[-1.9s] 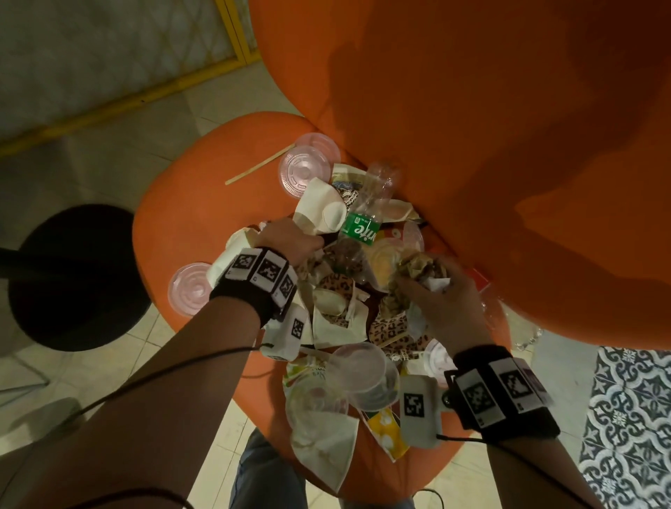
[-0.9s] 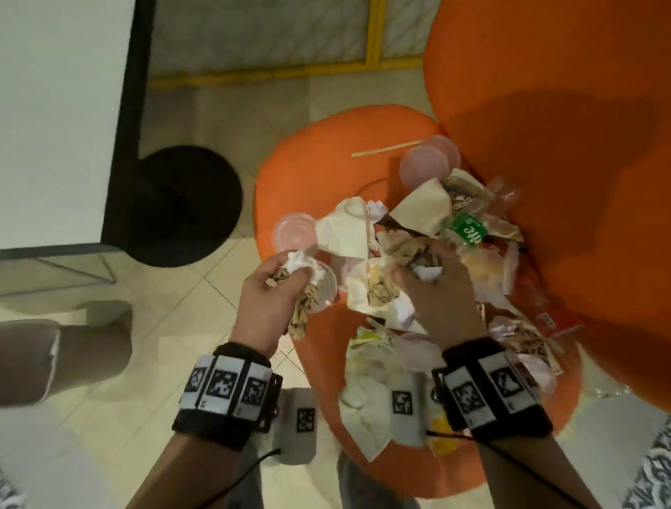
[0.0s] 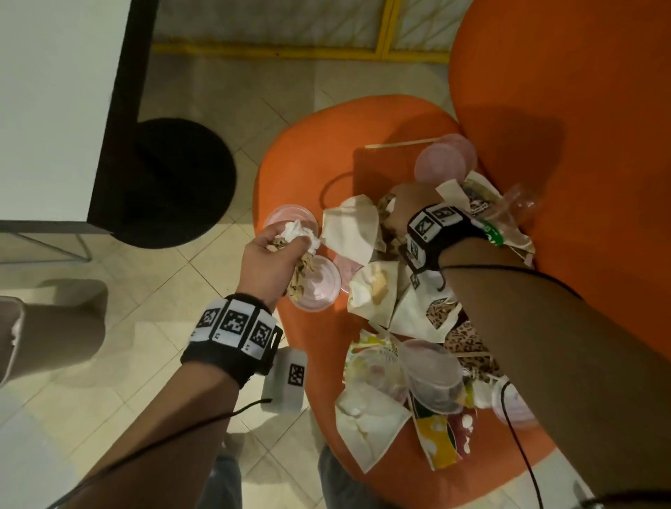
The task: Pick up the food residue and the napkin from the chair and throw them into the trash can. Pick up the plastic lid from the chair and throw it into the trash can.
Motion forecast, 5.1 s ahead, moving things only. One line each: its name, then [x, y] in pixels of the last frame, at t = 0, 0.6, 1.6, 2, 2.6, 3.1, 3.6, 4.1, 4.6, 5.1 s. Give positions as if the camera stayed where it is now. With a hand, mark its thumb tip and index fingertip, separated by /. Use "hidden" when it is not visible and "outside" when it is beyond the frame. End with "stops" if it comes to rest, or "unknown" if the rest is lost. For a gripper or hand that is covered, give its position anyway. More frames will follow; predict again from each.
crumpled white napkin with food scraps: [300, 252] [300, 249] outside outside outside outside hidden hidden hidden hidden
wad of brown food residue and napkin: [390, 218] [439, 156] outside outside outside outside hidden hidden hidden hidden
stack of pinkish plastic lids: [318, 283] [318, 283] [318, 283] [318, 283] [318, 283] [318, 283] [318, 283] [356, 280] [346, 256] [338, 269]
stack of clear plastic lids: [516, 402] [516, 402] [516, 402] [516, 402] [516, 402] [516, 402] [516, 402] [530, 392] [510, 371] [430, 369]
left hand: [309, 236]/[293, 223] [310, 231]/[296, 221] outside outside outside outside/[19, 293] [332, 298]/[316, 267] [371, 302]/[351, 264] [340, 263]/[322, 230] [339, 268]/[314, 255]
right hand: [388, 222]/[389, 204] [413, 157]/[428, 156] outside outside outside [25, 286]/[36, 284] [382, 314]/[372, 304] [496, 387]/[565, 381] [507, 379]/[534, 362] [431, 367]/[465, 359]

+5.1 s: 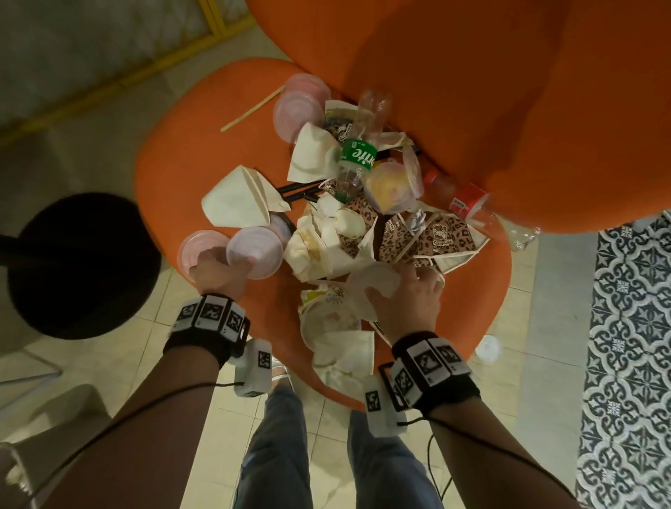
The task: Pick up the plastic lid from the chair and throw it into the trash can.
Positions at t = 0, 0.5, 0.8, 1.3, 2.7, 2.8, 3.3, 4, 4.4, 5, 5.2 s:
stack of pinkish plastic lids: [255, 252] [238, 230] [235, 233] [252, 233] [285, 232] [286, 228] [284, 222] [272, 333] [276, 321] [276, 312] [282, 288]
stack of clear plastic lids: [373, 290] [375, 288] [376, 290] [386, 275] [337, 322] [340, 317] [318, 330] [320, 313] [317, 312] [325, 296] [332, 276]
left hand: [253, 250]/[229, 252] [232, 235]/[226, 257] [232, 230]/[216, 254] [246, 239]/[217, 207] [287, 234]/[264, 228] [292, 228]/[268, 224] [296, 218]/[270, 216] [298, 332]/[279, 334] [290, 315]/[274, 317] [293, 307]/[281, 297] [299, 287]/[293, 269]
right hand: [370, 287]/[398, 265] [374, 287]/[390, 258] [375, 290]/[394, 256] [385, 274]/[389, 235] [334, 323]/[335, 290] [336, 320]/[337, 288] [317, 362]/[315, 303] [324, 326]/[330, 291] [328, 322]/[326, 295] [329, 311]/[323, 300] [325, 286]/[329, 269]

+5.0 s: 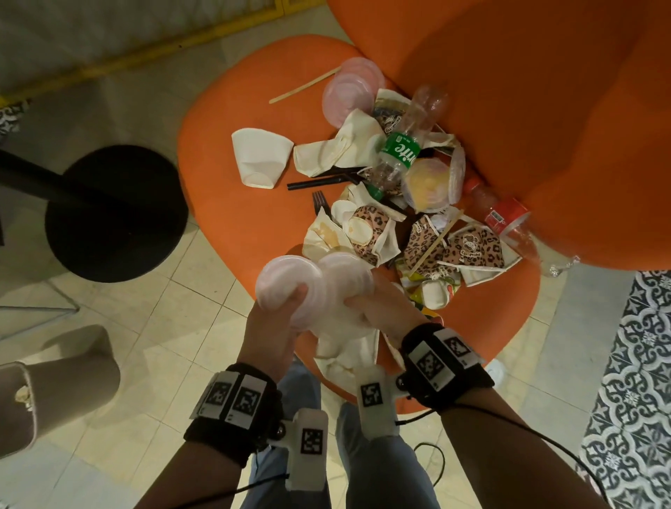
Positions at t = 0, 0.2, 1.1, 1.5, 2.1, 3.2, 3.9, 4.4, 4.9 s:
stack of pinkish plastic lids: [291, 290] [302, 267] [363, 81] [364, 84] [341, 9] [301, 27] [344, 11] [241, 171] [13, 408]
stack of clear plastic lids: [344, 283] [353, 267] [430, 185] [432, 181] [419, 177] [405, 185] [415, 140] [332, 235] [138, 348]
left hand: [310, 288]/[299, 276] [319, 269]/[315, 252] [371, 86]/[354, 55] [367, 96]/[359, 71] [355, 8]/outside [316, 26]/[297, 15] [350, 20]/[348, 22] [252, 168]/[241, 149] [23, 402]/[22, 393]
right hand: [344, 300]/[339, 288] [344, 274]/[351, 258] [437, 178]/[453, 162] [426, 161]/[453, 163] [414, 154]/[432, 170] [404, 174]/[429, 158] [414, 132]/[443, 104] [326, 239]/[348, 201] [119, 368]/[113, 322]

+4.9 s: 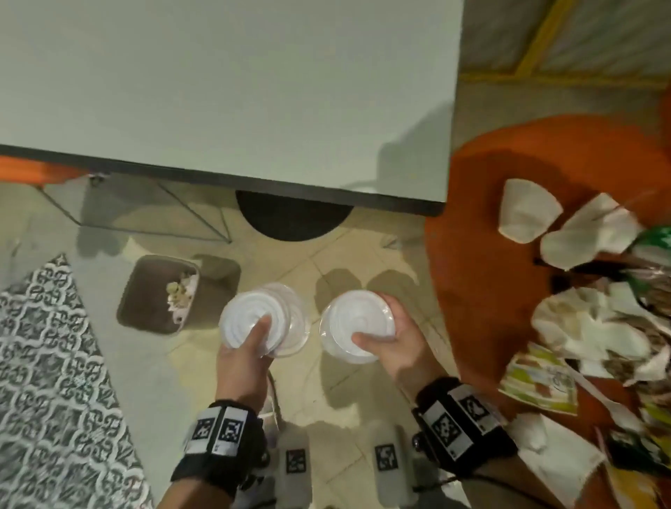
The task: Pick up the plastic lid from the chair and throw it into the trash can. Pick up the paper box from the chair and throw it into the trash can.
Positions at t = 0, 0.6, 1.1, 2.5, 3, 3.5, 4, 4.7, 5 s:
stack of pinkish plastic lids: [260, 321] [148, 308] [163, 305] stops
stack of clear plastic lids: [358, 325] [175, 279] [175, 294] stops
flattened paper box with green and orange print: [541, 380] hidden hidden [612, 407] [593, 474] [625, 468] [643, 408] [399, 328] [152, 317]
yellow, green and red paper cup: [634, 467] hidden hidden [585, 460] outside [670, 417] [664, 414] [495, 341] [263, 300]
left hand: [269, 321]/[262, 310] [120, 298]/[101, 296] [145, 290]/[148, 291] [607, 405]/[600, 370] [607, 475]/[565, 429] [620, 459]/[608, 433] [621, 391]/[617, 356] [391, 311]/[382, 309] [155, 307]/[163, 311]
right hand: [354, 339]/[366, 296] [139, 277]/[148, 255] [151, 289]/[163, 277] [616, 478]/[669, 454] outside outside outside [516, 345]/[556, 315] [224, 287]/[266, 255]

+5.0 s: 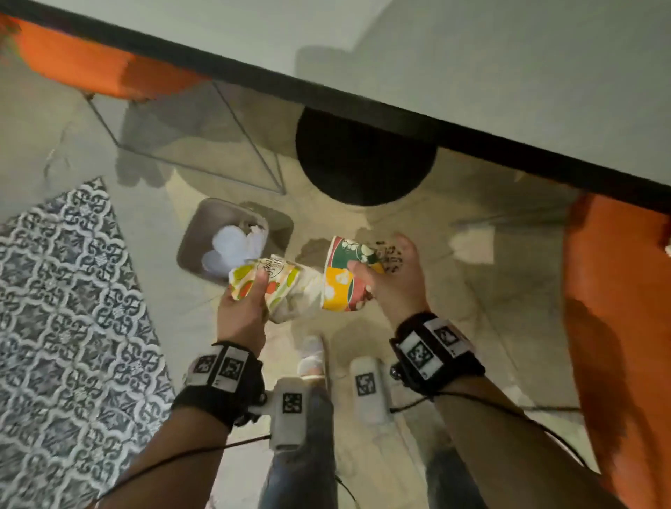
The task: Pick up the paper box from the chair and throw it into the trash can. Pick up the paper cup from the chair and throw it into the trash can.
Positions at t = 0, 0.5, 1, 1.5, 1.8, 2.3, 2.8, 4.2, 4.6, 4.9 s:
flattened paper box with green and orange print: [270, 284] [205, 241] [220, 230] stops
yellow, green and red paper cup: [350, 273] [237, 254] [217, 265] stops
stained white paper cup: outside outside outside outside outside outside outside [602, 329] [330, 257] [206, 262]
flattened off-white paper cup: outside outside outside outside outside outside outside hidden [489, 263] [239, 239]
left hand: [266, 272]/[268, 276] [190, 230]/[182, 240] [264, 239]/[268, 240] outside outside outside outside [595, 321]/[569, 304] [340, 255]/[329, 246] [216, 259]/[205, 260]
right hand: [355, 264]/[395, 232] [200, 237]/[243, 205] [312, 252]/[325, 232] outside outside outside outside unknown

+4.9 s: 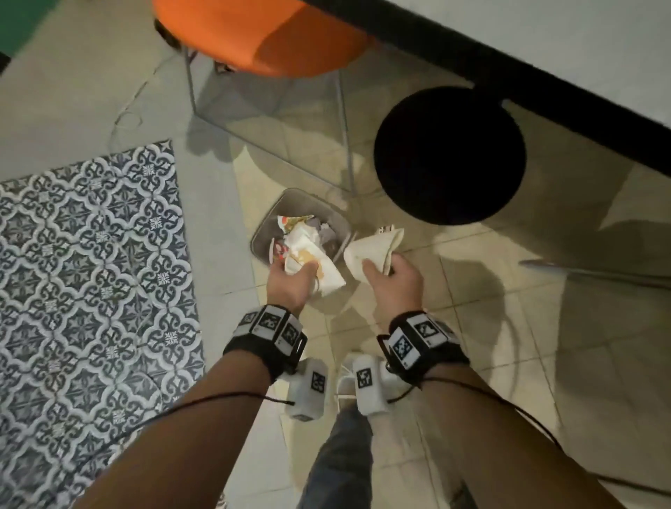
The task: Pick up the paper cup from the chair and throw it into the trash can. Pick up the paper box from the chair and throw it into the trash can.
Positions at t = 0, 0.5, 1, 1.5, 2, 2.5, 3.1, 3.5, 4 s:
stained white paper cup: [312, 263] [290, 247] [348, 267] hidden hidden hidden hidden hidden hidden
flattened off-white paper cup: [373, 253] [295, 228] [358, 248] hidden hidden hidden hidden hidden hidden
left hand: [319, 261]/[299, 258] [292, 240]/[281, 236] [461, 305]/[470, 302] outside outside outside outside outside outside
right hand: [368, 262]/[369, 264] [303, 239]/[318, 228] [527, 315]/[523, 306] outside outside outside outside outside outside

